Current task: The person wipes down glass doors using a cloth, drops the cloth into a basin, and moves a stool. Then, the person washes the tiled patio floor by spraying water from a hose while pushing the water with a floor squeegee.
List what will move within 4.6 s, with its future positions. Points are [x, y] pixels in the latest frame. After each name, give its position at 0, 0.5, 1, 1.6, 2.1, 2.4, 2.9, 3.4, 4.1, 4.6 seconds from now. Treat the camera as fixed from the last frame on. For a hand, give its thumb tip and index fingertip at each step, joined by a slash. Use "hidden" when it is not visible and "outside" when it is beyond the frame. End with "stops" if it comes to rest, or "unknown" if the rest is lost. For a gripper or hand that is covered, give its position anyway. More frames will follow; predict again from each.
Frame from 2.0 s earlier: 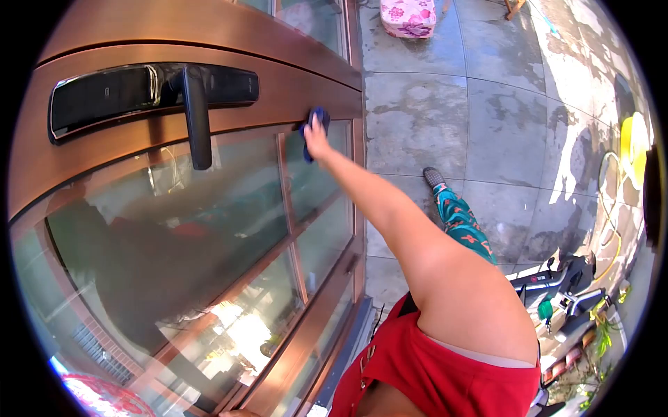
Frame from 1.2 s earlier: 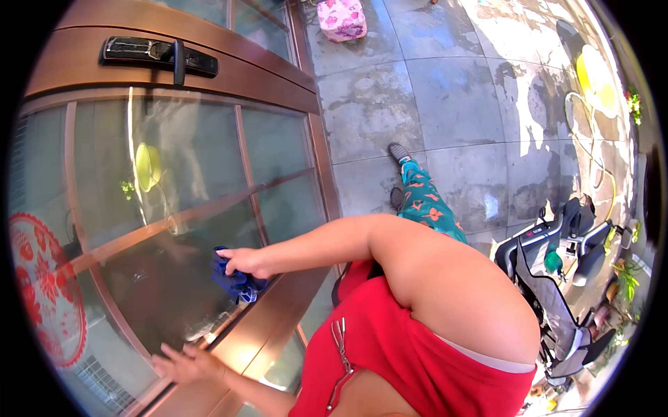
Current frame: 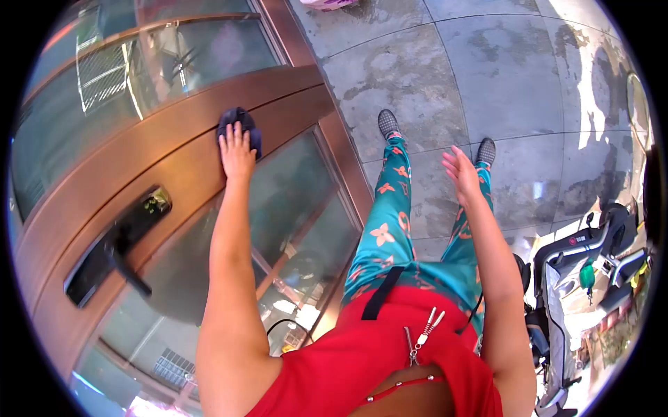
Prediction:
dark blue cloth: [240, 127] [317, 86] [320, 93] [316, 69] [298, 69] [228, 94] [103, 155] [303, 73] [336, 95] [336, 179]
left hand: [255, 150]/[246, 130] [320, 110]/[320, 96] [308, 126]/[310, 116] [313, 89]/[312, 79] [286, 95]/[288, 83] [222, 121]/[221, 106] [120, 172]/[107, 158] [297, 100]/[298, 89] [338, 115]/[336, 108] [335, 201]/[335, 200]
right hand: [459, 150]/[452, 146] [416, 152]/[414, 154] [425, 158]/[421, 159] [319, 136]/[319, 120] [324, 171]/[324, 158] [337, 196]/[335, 179] [371, 185]/[373, 171] [345, 158]/[347, 146] [349, 168]/[348, 155] [381, 210]/[376, 197]

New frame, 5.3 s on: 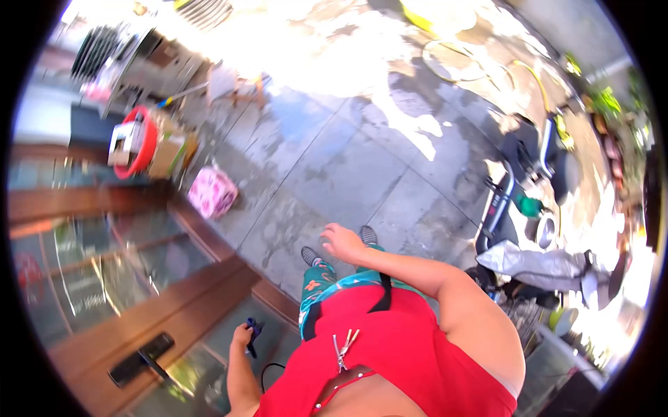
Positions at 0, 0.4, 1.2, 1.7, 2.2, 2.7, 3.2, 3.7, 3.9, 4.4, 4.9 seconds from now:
dark blue cloth: [253, 334] [286, 211] [418, 85] [444, 30] outside [451, 12] stops
white and yellow garden hose: [475, 71] [475, 71] [475, 71] [475, 71] [475, 71] [448, 66] [457, 62] [437, 56] [419, 66] [338, 112] [314, 168]
left hand: [252, 328]/[250, 327] [279, 203]/[283, 197] [406, 37]/[407, 46] [355, 34]/[356, 42] outside/[373, 4] [407, 27]/[406, 33] [406, 32]/[405, 37] [398, 23]/[398, 28] [387, 9]/[390, 15] [341, 8]/[345, 11] [333, 0]/[331, 7]
right hand: [326, 246]/[324, 236] [303, 213]/[301, 186] [437, 59]/[429, 52] [449, 3]/[448, 1] outside [441, 24]/[445, 25] [440, 30]/[445, 31] [419, 15]/[419, 15] [403, 2]/[400, 2] [382, 24]/[372, 17] [408, 81]/[406, 78]

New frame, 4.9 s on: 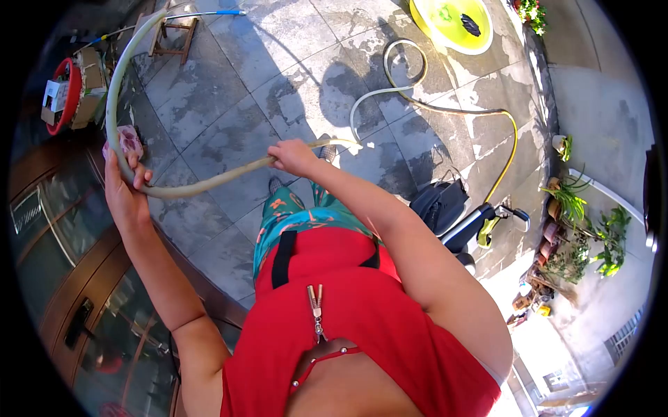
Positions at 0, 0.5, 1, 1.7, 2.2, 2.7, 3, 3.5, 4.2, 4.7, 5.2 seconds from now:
white and yellow garden hose: [183, 192] [146, 266] [162, 320] [185, 306] [177, 293] [164, 277] [154, 270] [151, 242] [144, 205] [149, 200] [150, 191]
wooden folding stool with woven seat: [165, 34] [165, 34] [165, 34] [165, 34] [165, 34] [165, 34] [165, 34] [165, 34] [158, 32] [129, 47] [129, 42]
left hand: [112, 148]/[123, 134] [96, 241]/[97, 238] [117, 314]/[121, 314] [155, 310]/[155, 308] [151, 294]/[149, 291] [145, 277]/[143, 277] [135, 270]/[136, 270] [136, 240]/[139, 245] [132, 209]/[135, 217] [136, 205]/[139, 213] [136, 198]/[138, 205]
right hand: [273, 165]/[274, 158] [212, 243]/[213, 235] [207, 298]/[201, 288] [262, 253]/[266, 244] [247, 250]/[248, 238] [191, 153]/[194, 144] [136, 94]/[142, 87] [111, 78]/[114, 72] [154, 36]/[164, 36] [128, 54]/[132, 51] [128, 26]/[133, 29]

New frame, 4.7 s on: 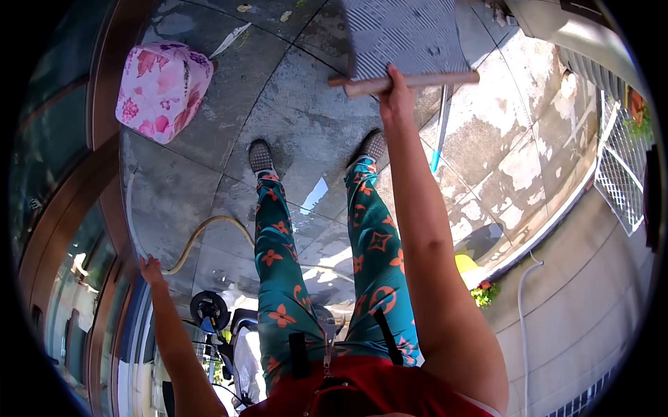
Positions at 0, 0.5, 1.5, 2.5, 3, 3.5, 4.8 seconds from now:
white and yellow garden hose: [175, 269] [180, 256] [180, 265] [164, 289] [143, 303] [143, 331] [135, 312]
wooden folding stool with woven seat: [405, 40] [417, 18] outside stops
long-handled floor squeegee: [443, 120] [443, 120] [477, 101] [462, 250] [394, 282] [273, 314] [221, 295]
left hand: [149, 254]/[143, 253] [151, 244]/[146, 243] [153, 251]/[147, 249] [142, 272]/[136, 266] [156, 315]/[149, 309] [154, 337]/[148, 333] [143, 319]/[138, 313]
right hand: [390, 68]/[393, 66] [466, 27]/[449, 24] [464, 104]/[465, 120] [411, 334]/[411, 338] [398, 358]/[406, 357] [333, 377]/[325, 368] [269, 366]/[250, 353]

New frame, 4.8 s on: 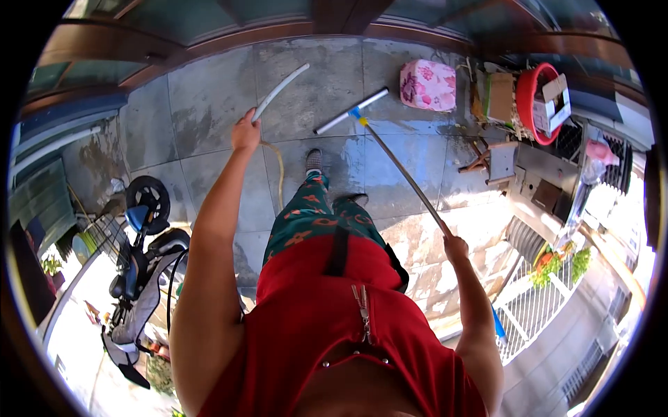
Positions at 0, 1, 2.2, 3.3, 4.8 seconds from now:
white and yellow garden hose: [263, 104] [296, 101] [316, 103] [357, 93] [330, 86]
long-handled floor squeegee: [415, 190] [455, 168] [452, 167] [415, 168] [404, 167]
pink floral cushioned stool: [428, 85] [431, 87] [459, 146] stops
left hand: [257, 120]/[253, 109] [283, 119]/[280, 105] [305, 115]/[303, 101] [349, 102]/[347, 90] [327, 97]/[319, 88]
right hand: [445, 238]/[446, 223] [464, 197]/[465, 183] [444, 180]/[451, 173] [410, 204]/[418, 192] [425, 215]/[427, 202]

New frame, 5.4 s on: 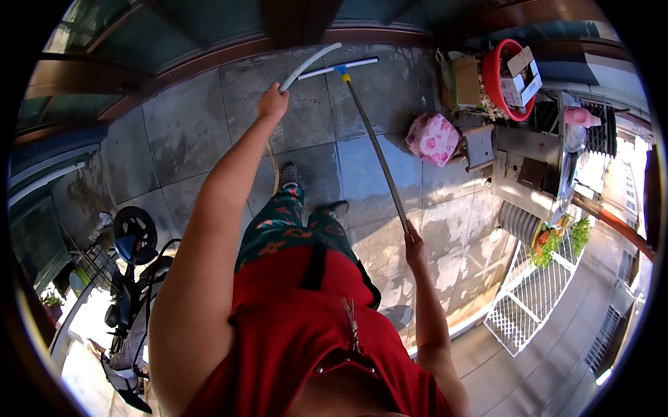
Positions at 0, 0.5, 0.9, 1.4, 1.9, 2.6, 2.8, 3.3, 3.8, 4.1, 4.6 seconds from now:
white and yellow garden hose: [292, 77] [299, 85] [306, 87] [326, 109] [377, 160] [374, 149] [350, 151] [270, 137] [269, 134] [279, 132] [298, 138]
long-handled floor squeegee: [386, 172] [396, 195] [379, 199] [373, 193] [383, 162] [383, 162] [383, 162] [381, 197] [398, 172] [390, 192] [419, 156]
left hand: [286, 90]/[280, 87] [294, 96]/[284, 88] [299, 97]/[290, 92] [318, 125]/[310, 123] [363, 178]/[352, 172] [393, 127]/[385, 108] [384, 122]/[388, 109] [318, 82]/[316, 76] [316, 81]/[314, 75] [318, 82]/[317, 77] [335, 102]/[334, 97]
right hand: [407, 233]/[410, 221] [406, 260]/[410, 247] [389, 261]/[392, 248] [373, 236]/[382, 218] [386, 172]/[393, 160] [366, 165]/[368, 152] [354, 176]/[368, 161] [379, 243]/[387, 229] [390, 196]/[400, 184] [385, 239]/[392, 228] [414, 175]/[416, 165]

